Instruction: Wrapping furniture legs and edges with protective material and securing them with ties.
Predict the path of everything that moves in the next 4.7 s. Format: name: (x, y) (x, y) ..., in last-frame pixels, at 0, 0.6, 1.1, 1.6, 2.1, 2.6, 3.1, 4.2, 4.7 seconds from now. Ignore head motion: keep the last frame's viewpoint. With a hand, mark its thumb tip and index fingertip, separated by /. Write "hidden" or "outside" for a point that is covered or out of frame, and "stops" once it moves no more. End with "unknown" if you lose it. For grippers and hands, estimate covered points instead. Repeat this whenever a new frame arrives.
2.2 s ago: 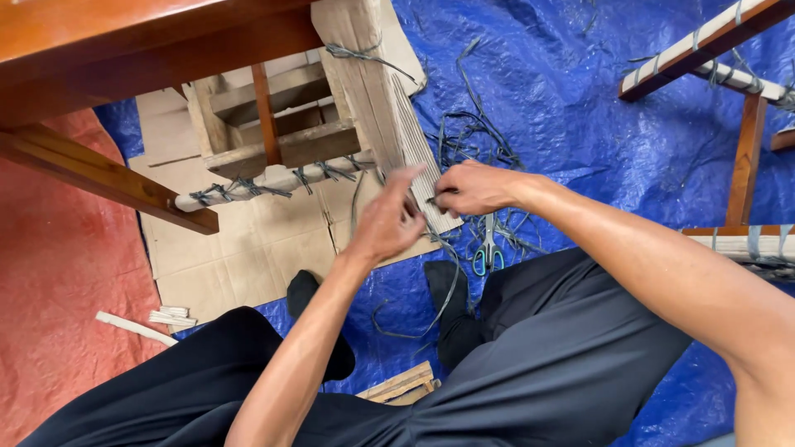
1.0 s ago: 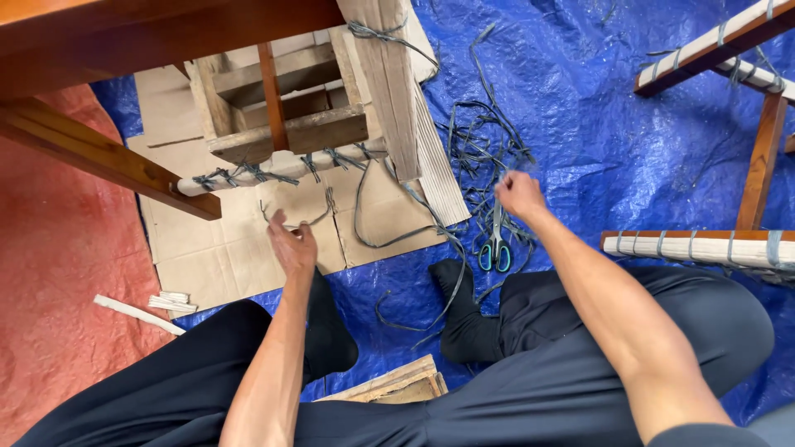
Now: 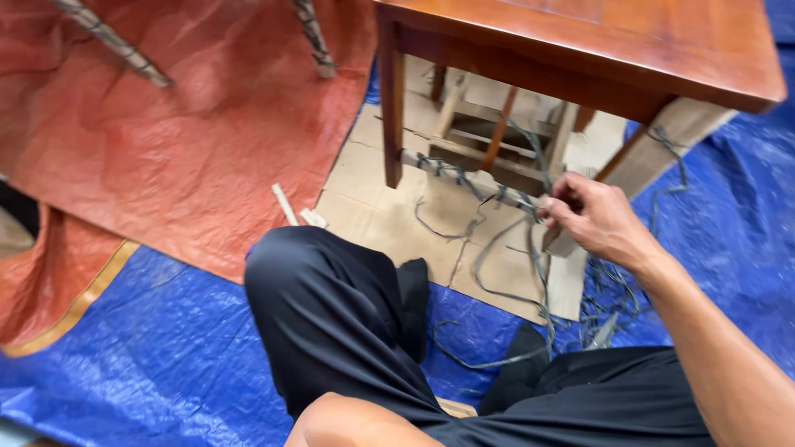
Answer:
gray tie strip: (540, 161) (550, 154) (546, 162) (554, 149) (573, 174) (637, 163) (654, 159) (613, 131) (628, 162)
left hand: (648, 415)/(641, 413) (530, 160)/(528, 149) (539, 206)/(538, 209) (508, 166)/(522, 179) (556, 172)/(569, 196) (564, 121)/(571, 141) (598, 139)/(588, 133) (591, 138)/(589, 138) (626, 162)/(616, 159)
right hand: (548, 201)/(552, 205) (560, 204)/(559, 206) (557, 191)/(554, 196) (577, 193)/(572, 199) (563, 215)/(558, 194) (708, 193)/(689, 212) (681, 140)/(671, 139) (680, 172)/(675, 175) (656, 178)/(657, 185)

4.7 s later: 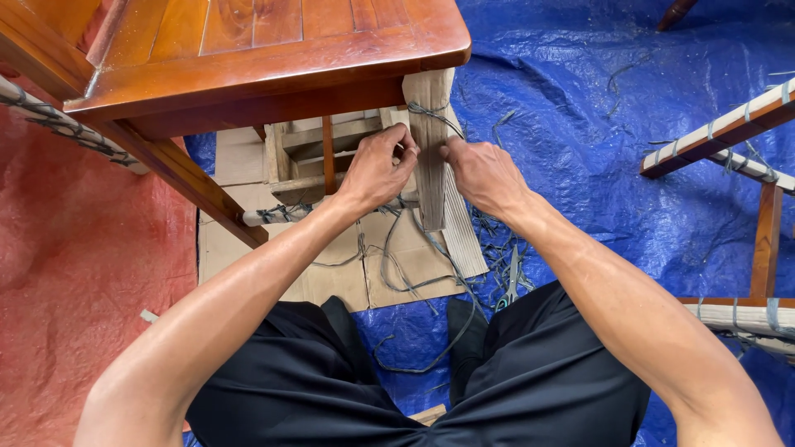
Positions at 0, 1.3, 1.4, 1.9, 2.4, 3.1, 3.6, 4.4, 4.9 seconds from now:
gray tie strip: (419, 149) (442, 174) (446, 176) (425, 159) (433, 147) (434, 134) (430, 136) (434, 131) (439, 135)
left hand: (414, 151)/(408, 151) (442, 181)/(436, 176) (442, 171)/(435, 166) (417, 147)/(418, 148) (429, 140)/(435, 153) (374, 125)/(382, 131) (376, 131)/(386, 137) (383, 116)/(386, 127) (431, 140)/(420, 148)
right hand: (447, 152)/(454, 155) (431, 165)/(426, 153) (434, 172)/(428, 159) (440, 160)/(433, 151) (444, 155)/(448, 150) (495, 123)/(510, 121) (443, 142)/(468, 124) (460, 126)/(470, 122) (461, 133)/(480, 129)

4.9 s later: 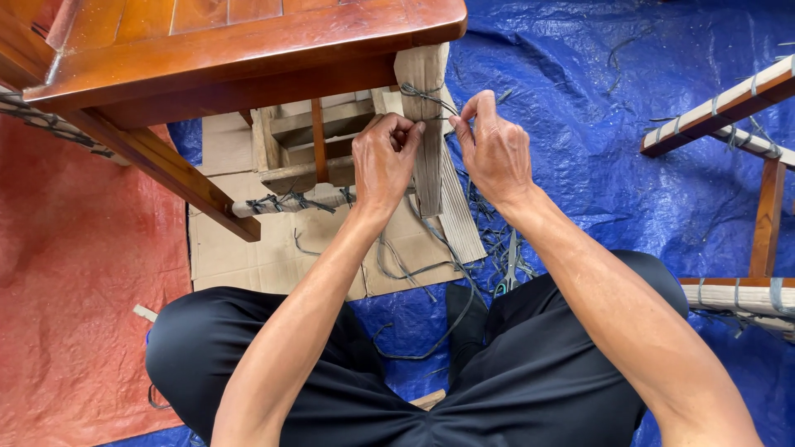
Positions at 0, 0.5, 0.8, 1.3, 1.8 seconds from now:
right hand: (453, 116)/(473, 113) (432, 130)/(444, 110) (437, 126)/(448, 124) (437, 135)/(432, 143) (427, 140)/(422, 149)

